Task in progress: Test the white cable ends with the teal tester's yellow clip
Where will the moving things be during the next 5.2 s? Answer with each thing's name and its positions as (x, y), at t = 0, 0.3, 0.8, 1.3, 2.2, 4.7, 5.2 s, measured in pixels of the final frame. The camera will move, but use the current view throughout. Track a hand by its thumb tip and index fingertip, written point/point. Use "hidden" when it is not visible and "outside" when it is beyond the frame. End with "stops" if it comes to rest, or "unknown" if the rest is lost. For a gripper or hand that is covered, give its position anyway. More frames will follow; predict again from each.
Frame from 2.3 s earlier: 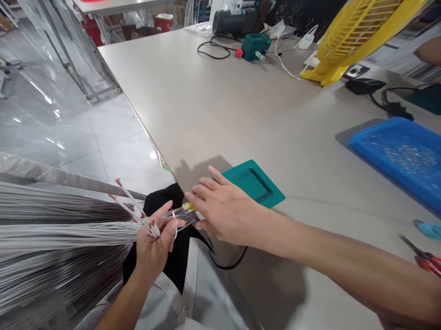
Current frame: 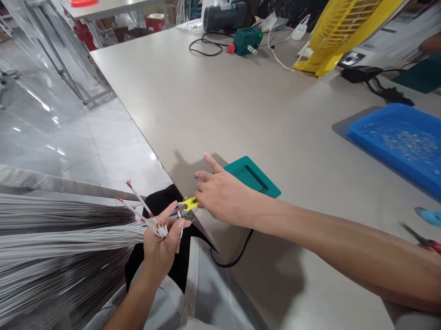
bundle of white cables: (121, 237) (123, 236) (123, 233) (111, 239) (102, 238) hidden hidden
left hand: (181, 217)/(174, 201) (185, 215)/(175, 202) (184, 216)/(176, 203) (171, 221)/(163, 209) (173, 233)/(174, 229) unknown
right hand: (205, 196)/(208, 203) (208, 196)/(209, 205) (199, 211)/(196, 191) (186, 218)/(182, 197) (174, 219)/(168, 218) unknown

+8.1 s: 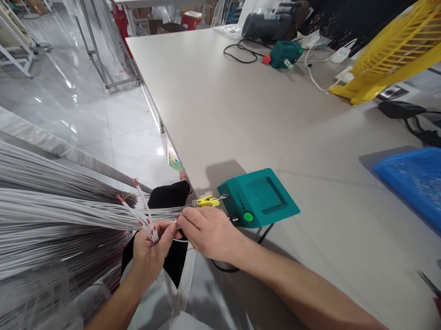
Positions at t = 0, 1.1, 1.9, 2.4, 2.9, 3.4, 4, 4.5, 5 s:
bundle of white cables: (114, 217) (114, 217) (126, 217) (134, 218) (137, 218) (138, 218) (112, 219) (113, 217) (115, 216)
left hand: (175, 225)/(177, 232) (176, 220)/(178, 227) (187, 212)/(183, 198) (195, 207)/(187, 198) (199, 208)/(188, 199) (194, 209)/(186, 197) (171, 216)/(171, 220) (176, 219)/(176, 222) (191, 229)/(189, 233)
right hand: (184, 225)/(183, 226) (193, 231)/(194, 235) (218, 201)/(212, 200) (220, 198)/(217, 205) (220, 199)/(218, 205) (207, 211)/(202, 183) (178, 221)/(170, 213) (197, 195)/(193, 195) (174, 224)/(172, 231)

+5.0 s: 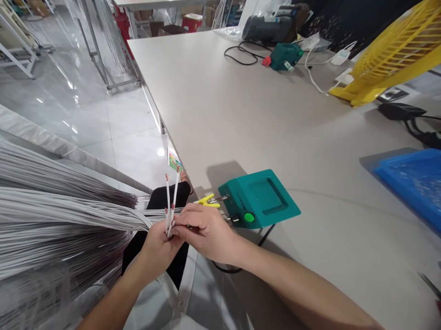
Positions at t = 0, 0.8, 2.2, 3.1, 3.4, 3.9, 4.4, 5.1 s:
left hand: (192, 230)/(190, 234) (168, 220)/(176, 224) (172, 229)/(166, 241) (173, 232)/(175, 240) (172, 230)/(175, 232) (174, 229)/(176, 230) (174, 230)/(176, 235) (176, 230)/(179, 236)
right hand: (175, 224)/(173, 232) (179, 218)/(181, 224) (179, 237)/(178, 237) (180, 226)/(175, 233) (173, 229)/(173, 227) (174, 224)/(171, 229) (179, 227)/(178, 228) (178, 225)/(176, 235)

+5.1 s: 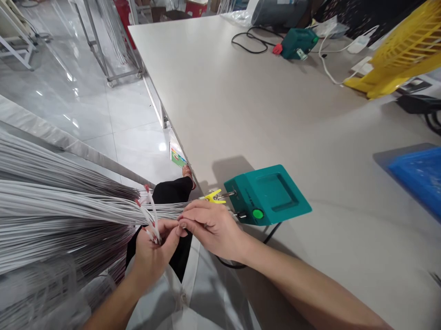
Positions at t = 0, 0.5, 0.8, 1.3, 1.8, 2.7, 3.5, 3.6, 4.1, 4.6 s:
bundle of white cables: (117, 211) (114, 210) (116, 212) (132, 214) (138, 213) (130, 214) (115, 212) (120, 212) (93, 209) (113, 215)
left hand: (181, 226)/(184, 231) (173, 218)/(175, 222) (181, 223)/(183, 229) (194, 210)/(190, 197) (205, 208)/(196, 194) (188, 209)/(180, 200) (182, 221)/(182, 224) (184, 220)/(183, 217) (149, 214)/(153, 206) (188, 225)/(185, 241)
right hand: (184, 220)/(182, 231) (186, 219)/(186, 221) (188, 221)/(188, 226) (225, 197)/(216, 189) (228, 193)/(223, 200) (208, 221)/(205, 194) (218, 194)/(209, 195) (221, 203)/(211, 197) (180, 261)/(175, 244) (176, 223)/(172, 226)

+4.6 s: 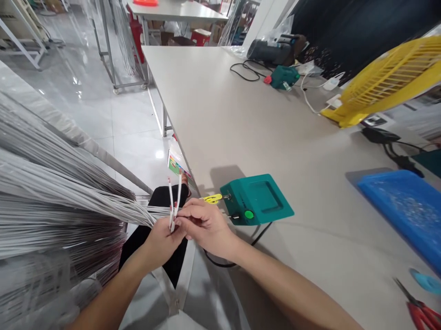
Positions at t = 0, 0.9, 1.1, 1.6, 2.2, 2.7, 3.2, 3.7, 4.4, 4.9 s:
left hand: (188, 221)/(184, 237) (173, 204)/(176, 200) (172, 202)/(173, 201) (183, 213)/(186, 210) (178, 214)/(180, 215) (182, 223)/(182, 235) (180, 217)/(180, 226) (180, 219)/(181, 228) (182, 223)/(186, 228) (186, 209)/(181, 193)
right hand: (178, 218)/(174, 221) (178, 229)/(176, 235) (179, 229)/(174, 234) (193, 207)/(185, 207) (192, 208)/(185, 213) (186, 223)/(183, 227) (182, 212)/(179, 219) (185, 221)/(186, 223) (188, 219)/(187, 225) (219, 203)/(214, 192)

